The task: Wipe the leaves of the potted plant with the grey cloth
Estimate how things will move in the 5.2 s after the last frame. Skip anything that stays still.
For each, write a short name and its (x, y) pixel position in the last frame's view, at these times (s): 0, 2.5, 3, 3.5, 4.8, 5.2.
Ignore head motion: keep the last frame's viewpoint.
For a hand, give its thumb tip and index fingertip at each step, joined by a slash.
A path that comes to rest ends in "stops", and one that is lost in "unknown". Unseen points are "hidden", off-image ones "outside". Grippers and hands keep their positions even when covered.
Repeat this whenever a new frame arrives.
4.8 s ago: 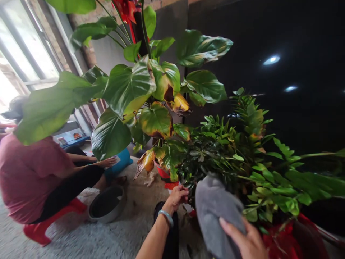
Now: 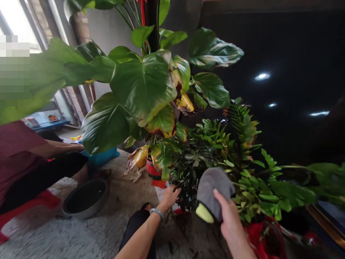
grey cloth with yellow underside: (214, 193) (224, 178) (204, 182) (219, 201) (197, 216) (212, 191)
right hand: (214, 190)/(212, 189) (219, 195)/(222, 187) (206, 195)/(207, 186) (225, 208)/(227, 198) (202, 207)/(200, 208) (212, 195)/(211, 194)

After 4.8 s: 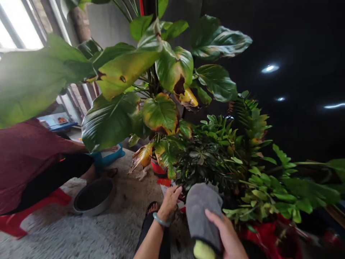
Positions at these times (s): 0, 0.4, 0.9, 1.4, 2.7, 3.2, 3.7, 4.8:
grey cloth with yellow underside: (204, 216) (219, 189) (220, 185) (211, 225) (208, 189) (194, 181) (201, 177) (231, 186)
left hand: (184, 187)/(183, 194) (182, 184)/(183, 187) (182, 183)/(182, 187) (184, 181)/(183, 183) (184, 185)/(181, 190) (184, 187)/(182, 195) (190, 189)/(189, 196) (192, 190)/(187, 195)
right hand: (209, 206)/(207, 207) (220, 194)/(218, 193) (219, 192)/(217, 191) (217, 220)/(211, 222) (208, 191)/(207, 188) (197, 190)/(198, 184) (198, 188)/(199, 182) (229, 187)/(230, 186)

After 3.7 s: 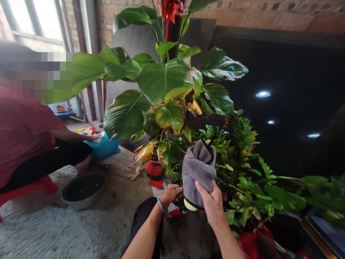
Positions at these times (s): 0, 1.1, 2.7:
grey cloth with yellow underside: (198, 173) (222, 186) (186, 177)
right hand: (195, 182)/(196, 178) (221, 185)/(221, 186) (187, 184)/(188, 181)

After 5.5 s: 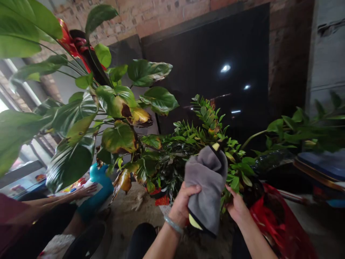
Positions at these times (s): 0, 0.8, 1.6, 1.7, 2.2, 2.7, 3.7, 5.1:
grey cloth with yellow underside: (206, 189) (197, 189) (189, 178) (197, 209) (197, 209) (191, 199) (195, 196) (170, 182)
left hand: (199, 195)/(198, 185) (189, 184)/(191, 183) (187, 182)/(186, 179) (193, 199)/(193, 193) (194, 201)/(194, 192) (189, 192)/(188, 184) (192, 192)/(192, 191) (167, 184)/(168, 177)

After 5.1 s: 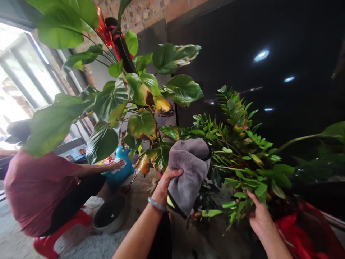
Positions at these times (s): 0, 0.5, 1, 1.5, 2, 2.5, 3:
grey cloth with yellow underside: (188, 173) (185, 178) (188, 184) (189, 184) (193, 178) (205, 182) (213, 181)
left hand: (186, 175)/(186, 169) (181, 179)/(183, 172) (183, 188)/(185, 178) (183, 187)/(185, 176) (188, 178)/(188, 168) (201, 184)/(200, 169) (212, 185)/(209, 169)

